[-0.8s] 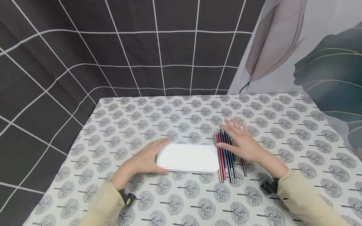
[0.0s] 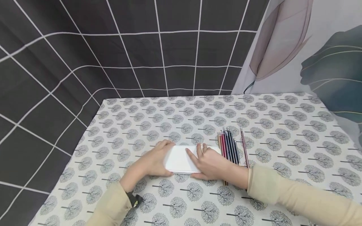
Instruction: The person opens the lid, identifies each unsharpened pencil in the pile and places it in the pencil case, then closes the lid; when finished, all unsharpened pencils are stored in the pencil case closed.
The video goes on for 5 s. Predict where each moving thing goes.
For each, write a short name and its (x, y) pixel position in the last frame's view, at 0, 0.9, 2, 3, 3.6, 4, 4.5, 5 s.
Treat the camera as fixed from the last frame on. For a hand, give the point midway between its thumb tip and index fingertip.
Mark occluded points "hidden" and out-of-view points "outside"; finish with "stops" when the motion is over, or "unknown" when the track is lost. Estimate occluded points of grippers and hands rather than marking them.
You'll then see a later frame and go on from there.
white pencil case: (189, 159) (191, 162) (194, 160) (191, 156) (191, 148) stops
left hand: (177, 160) (176, 160) (177, 160) (166, 152) (167, 152) stops

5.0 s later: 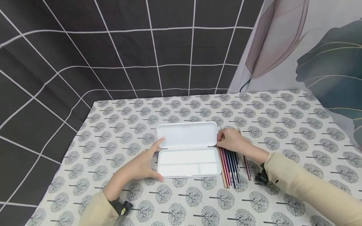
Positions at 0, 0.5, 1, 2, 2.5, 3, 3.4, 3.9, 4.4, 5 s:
yellow pencil: (222, 163) (221, 163) (222, 136) (194, 147) (187, 161) stops
red pencil: (225, 163) (225, 163) (225, 163) (225, 163) (225, 163) (225, 163) (225, 163) (223, 164) (230, 144) (213, 140)
right hand: (220, 144) (220, 145) (228, 123) (205, 156) (206, 162) (221, 148) (225, 151) (223, 150) (232, 135) (213, 137)

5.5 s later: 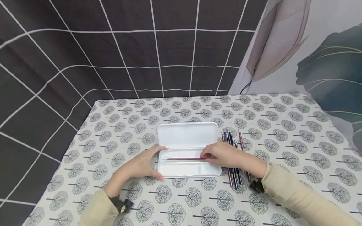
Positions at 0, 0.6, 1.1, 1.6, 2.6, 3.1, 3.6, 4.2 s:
magenta pencil: (230, 175) (230, 175) (230, 175) (229, 159) (224, 133) (206, 142) (189, 158) (190, 155)
right hand: (207, 160) (214, 153) (230, 150) (226, 151) (225, 131) (210, 150) (205, 160) (212, 156)

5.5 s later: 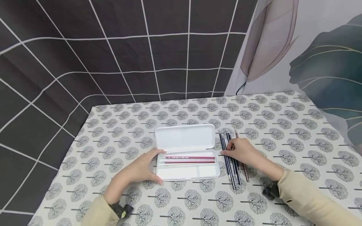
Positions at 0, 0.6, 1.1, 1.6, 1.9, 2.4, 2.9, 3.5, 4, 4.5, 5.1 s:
dark blue pencil: (228, 161) (228, 152) (210, 140) (188, 151) (184, 159) (187, 157) stops
red striped pencil: (244, 166) (244, 166) (244, 166) (244, 166) (244, 166) (244, 166) (244, 166) (244, 166) (242, 156) (236, 136) (204, 143)
right hand: (227, 153) (227, 143) (210, 135) (199, 156) (201, 161) (211, 157) (236, 150) (245, 152) (244, 153) (238, 135) (206, 145)

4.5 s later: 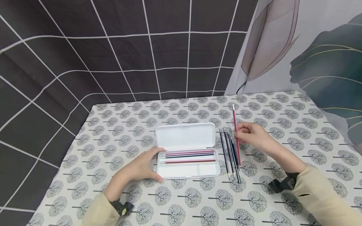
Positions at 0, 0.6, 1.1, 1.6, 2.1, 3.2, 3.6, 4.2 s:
red striped pencil: (236, 135) (204, 142) (188, 154) (188, 159) stops
dark blue pencil: (234, 158) (234, 158) (234, 158) (234, 158) (234, 158) (231, 158) (230, 139) (206, 138)
right hand: (238, 134) (206, 144) (204, 159) (215, 152) (233, 148) (231, 147) (232, 128) (207, 136)

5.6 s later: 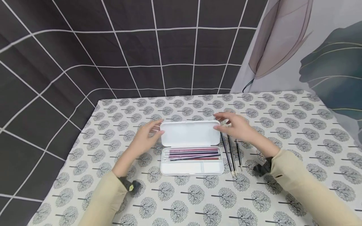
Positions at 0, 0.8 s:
white pencil case: (191, 148) (192, 159)
left hand: (166, 127) (167, 163)
right hand: (218, 122) (224, 159)

